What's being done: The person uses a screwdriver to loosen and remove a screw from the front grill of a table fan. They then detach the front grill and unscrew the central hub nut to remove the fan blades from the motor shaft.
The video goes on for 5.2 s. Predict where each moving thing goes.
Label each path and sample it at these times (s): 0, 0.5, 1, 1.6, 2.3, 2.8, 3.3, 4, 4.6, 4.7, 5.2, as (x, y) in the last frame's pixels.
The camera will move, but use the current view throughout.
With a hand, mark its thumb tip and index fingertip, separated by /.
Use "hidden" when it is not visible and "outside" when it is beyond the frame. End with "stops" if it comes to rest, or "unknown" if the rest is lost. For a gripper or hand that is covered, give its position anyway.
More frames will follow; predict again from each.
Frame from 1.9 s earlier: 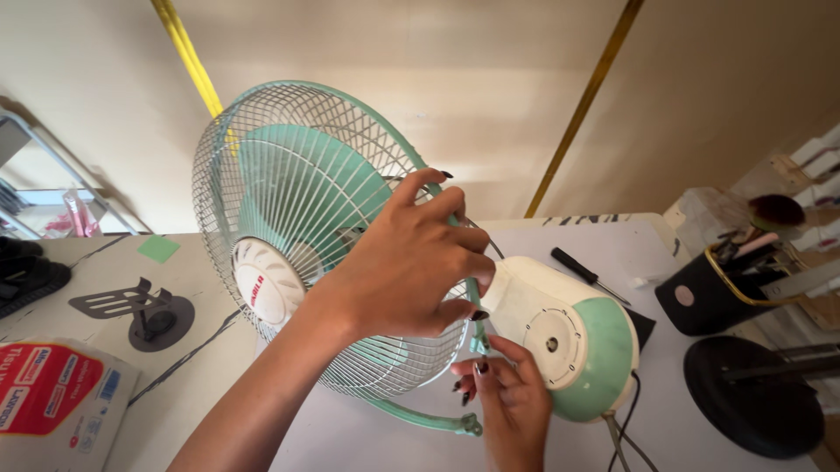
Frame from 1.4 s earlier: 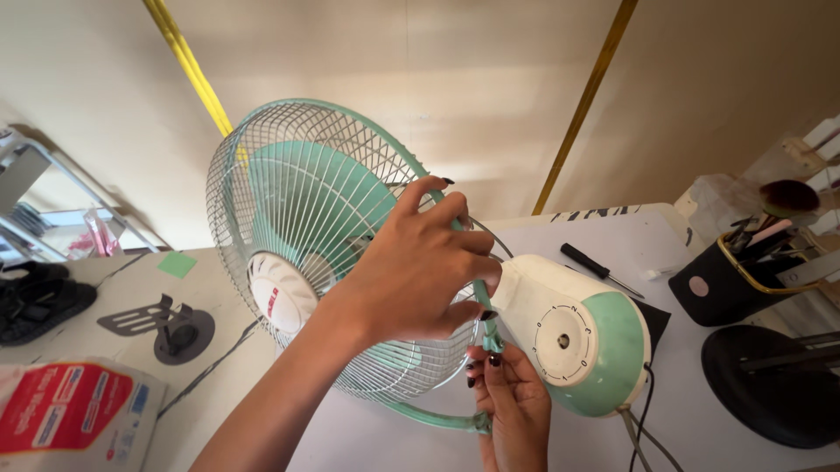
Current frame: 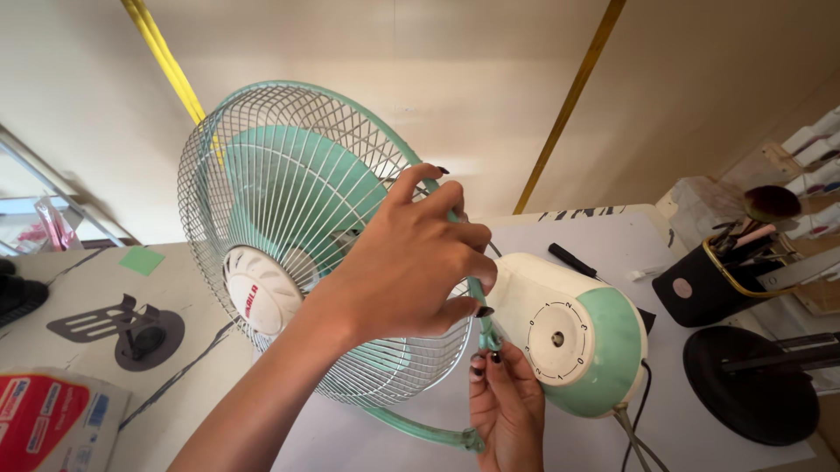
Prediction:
mint green plastic rim ring: (374, 121) (380, 128) (378, 132) (359, 129) (325, 118) (229, 78) (77, 248) outside outside stops
left hand: (472, 310)/(476, 291) (470, 307)/(477, 292) (471, 311)/(474, 295) (469, 311)/(471, 292) (480, 327)/(477, 304) (543, 302)/(546, 261) unknown
right hand: (496, 362)/(495, 342) (504, 351)/(493, 326) (615, 371)/(626, 355) (652, 332)/(655, 328) (537, 254)/(532, 214) (530, 303)/(542, 282) (529, 302)/(543, 274) (526, 302)/(540, 273) (523, 298)/(533, 269) (523, 300)/(533, 271) (530, 304)/(523, 272)

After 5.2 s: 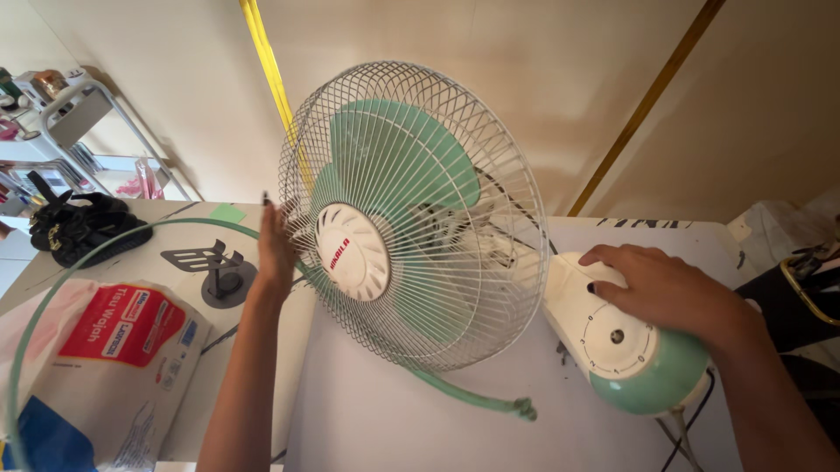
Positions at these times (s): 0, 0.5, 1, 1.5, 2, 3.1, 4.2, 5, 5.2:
white and mint table fan body: (580, 302) (578, 290) (577, 277) (582, 276) (581, 275) (582, 264) stops
left hand: (269, 207)/(287, 202) (281, 212)/(306, 213) (292, 215)/(303, 217) (280, 235)/(303, 238) (279, 248)/(296, 248) (270, 252)/(297, 249) (265, 261)/(293, 256) (272, 257)/(296, 250) (262, 260)/(289, 250)
right hand: (594, 292)/(589, 264) (598, 262)/(581, 255) (577, 236)/(577, 230) (593, 246)/(580, 226) (569, 206)/(565, 205) (659, 286)/(668, 255) (554, 269)/(559, 243) (545, 312)/(561, 270) (541, 305)/(547, 269)

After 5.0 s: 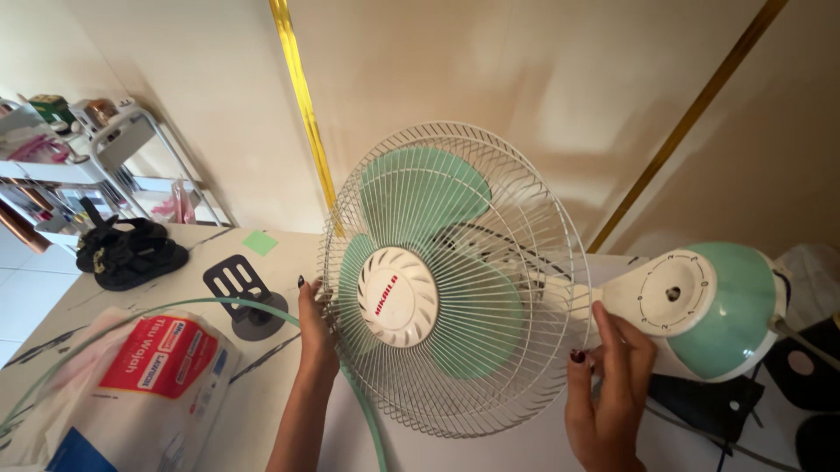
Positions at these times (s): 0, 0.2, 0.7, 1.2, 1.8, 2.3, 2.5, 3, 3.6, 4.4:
white wire front grill: (396, 296) (389, 297) (356, 319) (373, 288) (721, 115) outside (835, 220) (838, 223) (797, 269) outside
left hand: (305, 286)/(326, 279) (295, 290)/(320, 279) (275, 303)/(308, 289) (239, 301)/(291, 276) (367, 169)/(389, 130) (693, 67)/(652, 29) (746, 66)/(712, 43) (834, 102)/(762, 46) outside outside
right hand: (581, 356)/(597, 314) (577, 348)/(582, 312) (566, 363)/(561, 333) (643, 310)/(632, 276) outside outside (797, 315)/(800, 301) (750, 345)/(723, 330) (682, 370)/(684, 355) outside

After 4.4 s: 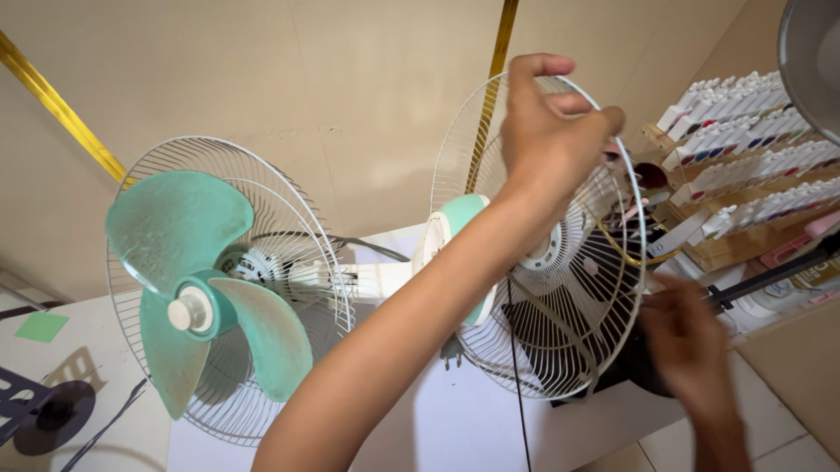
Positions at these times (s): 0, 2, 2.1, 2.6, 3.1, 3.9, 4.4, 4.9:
white wire front grill: (545, 243) (448, 333) stops
white hub nut: (185, 312) (185, 312) (185, 312) (167, 308) (192, 304) (192, 300) (195, 300) (199, 298)
left hand: (614, 118)/(563, 64) (183, 375)/(153, 335) (197, 376)/(142, 321) (186, 331)/(161, 288) (206, 318)/(184, 295) (200, 315)/(177, 300) (190, 319)/(185, 285) (208, 315)/(183, 299)

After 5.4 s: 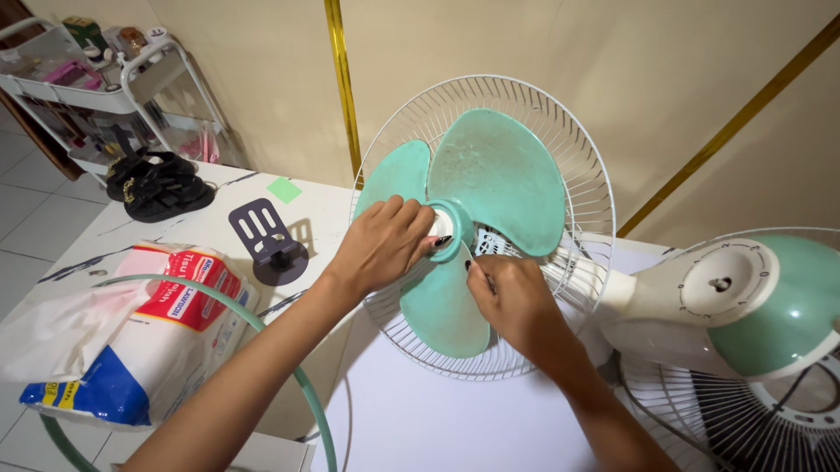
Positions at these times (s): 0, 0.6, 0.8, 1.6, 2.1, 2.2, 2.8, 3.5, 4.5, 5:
white and mint table fan body: (639, 299) (639, 299) (646, 297) (650, 284) (649, 290) (652, 292) (835, 359) (574, 305) stops
mint green fan blades: (448, 228) (448, 232) (444, 230) (389, 214) (394, 213) (397, 214) (452, 226) (468, 221) (475, 233) (473, 228)
white hub nut: (438, 226) (437, 231) (436, 227) (392, 212) (400, 211) (403, 212) (451, 227) (442, 218) stops
left hand: (438, 241)/(422, 221) (442, 249)/(424, 222) (439, 246)/(423, 220) (394, 214)/(380, 214) (406, 213)/(387, 211) (407, 217)/(389, 211) (440, 264)/(426, 223) (406, 284)/(418, 165) (391, 279)/(435, 160) (399, 279)/(427, 161)
right hand: (470, 268)/(480, 284) (471, 275)/(481, 283) (468, 289)/(484, 292) (536, 281)/(567, 228) (547, 294)/(575, 243) (550, 297)/(579, 245) (579, 305)/(618, 243) (439, 256)/(455, 213) (431, 253)/(463, 229) (455, 228)/(463, 235)

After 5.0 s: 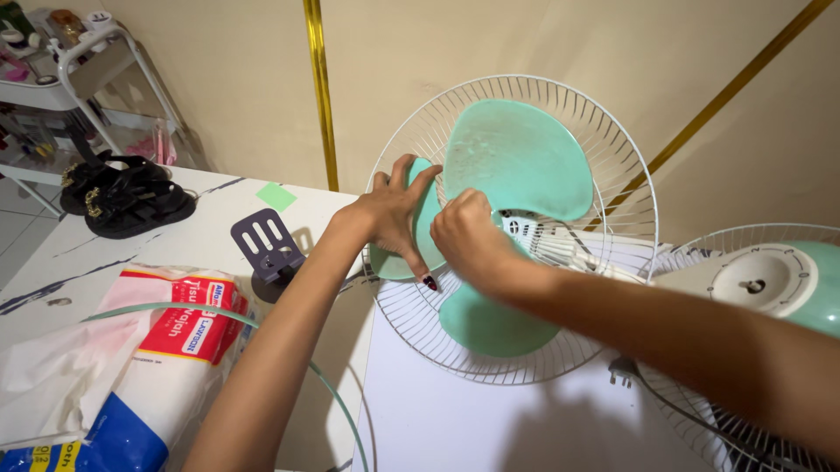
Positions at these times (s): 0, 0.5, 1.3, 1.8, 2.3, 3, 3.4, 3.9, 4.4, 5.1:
white hub nut: (457, 227) (450, 221) (442, 225) (445, 223) (444, 215) stops
left hand: (414, 283)/(437, 165) (414, 289)/(430, 167) (411, 290)/(427, 172) (410, 291)/(431, 180) (413, 288)/(427, 172) (409, 289)/(424, 172) (410, 290)/(424, 173) (412, 292)/(427, 180) (410, 291)/(427, 200) (411, 290)/(424, 176)
right hand: (465, 230)/(474, 237) (480, 241)/(479, 215) (439, 246)/(440, 231) (445, 236)/(457, 224) (445, 233)/(446, 212) (438, 238)/(447, 218) (439, 237)/(444, 227) (430, 224)/(436, 216) (434, 235)/(438, 217) (444, 232)/(441, 225)

